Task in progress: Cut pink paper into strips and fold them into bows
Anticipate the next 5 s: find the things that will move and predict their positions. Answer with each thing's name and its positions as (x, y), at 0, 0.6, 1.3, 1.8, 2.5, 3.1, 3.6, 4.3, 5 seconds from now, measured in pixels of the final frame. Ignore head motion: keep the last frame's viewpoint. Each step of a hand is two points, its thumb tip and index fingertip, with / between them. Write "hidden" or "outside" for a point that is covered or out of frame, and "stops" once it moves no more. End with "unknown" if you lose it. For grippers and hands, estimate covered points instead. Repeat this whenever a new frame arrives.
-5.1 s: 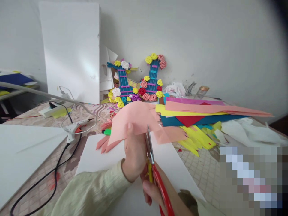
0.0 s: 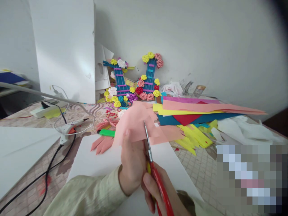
red and yellow scissors: (152, 164) (154, 164) (153, 163) (152, 163) (153, 161) (154, 161) (155, 159) (157, 158) (160, 156)
long pink paper strip: (149, 127) (152, 128) (151, 128) (152, 128) (153, 128) (155, 129) (156, 130) (159, 130) (162, 131)
left hand: (131, 127)/(144, 115) (131, 130)/(151, 119) (132, 129)/(147, 118) (132, 129)/(151, 121) (137, 131)/(152, 121) unknown
right hand: (145, 174)/(142, 179) (147, 173)/(143, 179) (146, 169)/(146, 180) (146, 168)/(144, 179) (146, 168)/(144, 178) (148, 167)/(146, 176) (149, 166)/(148, 175) (152, 164)/(150, 174) (156, 159)/(154, 173)

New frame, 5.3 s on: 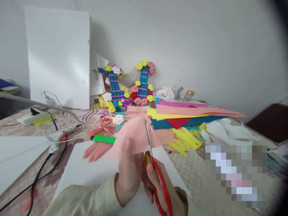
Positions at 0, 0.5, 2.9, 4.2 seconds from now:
left hand: (135, 141)/(159, 143) (132, 144)/(160, 149) (130, 137)/(157, 134) unknown
right hand: (148, 163)/(145, 176) (149, 163)/(145, 176) (146, 163)/(147, 174) (149, 153)/(147, 174)

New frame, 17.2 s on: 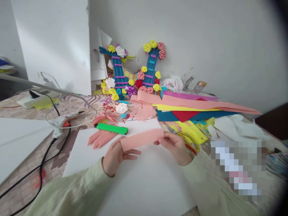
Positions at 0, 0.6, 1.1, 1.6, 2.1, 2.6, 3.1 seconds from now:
small pink paper rectangle: (142, 139) (144, 150) (148, 152) (145, 170) (147, 173) (146, 170) (144, 160)
left hand: (129, 139)/(133, 140) (142, 158)/(140, 155) (144, 162)/(144, 163) (149, 170)/(147, 182) (150, 172)/(154, 182) (149, 171)/(153, 180) (145, 162)/(148, 170)
right hand: (159, 140)/(158, 141) (154, 144)/(155, 136) (155, 147)/(156, 136) (151, 152)/(151, 142) (151, 152)/(152, 144) (153, 147)/(154, 141) (152, 148)/(155, 155)

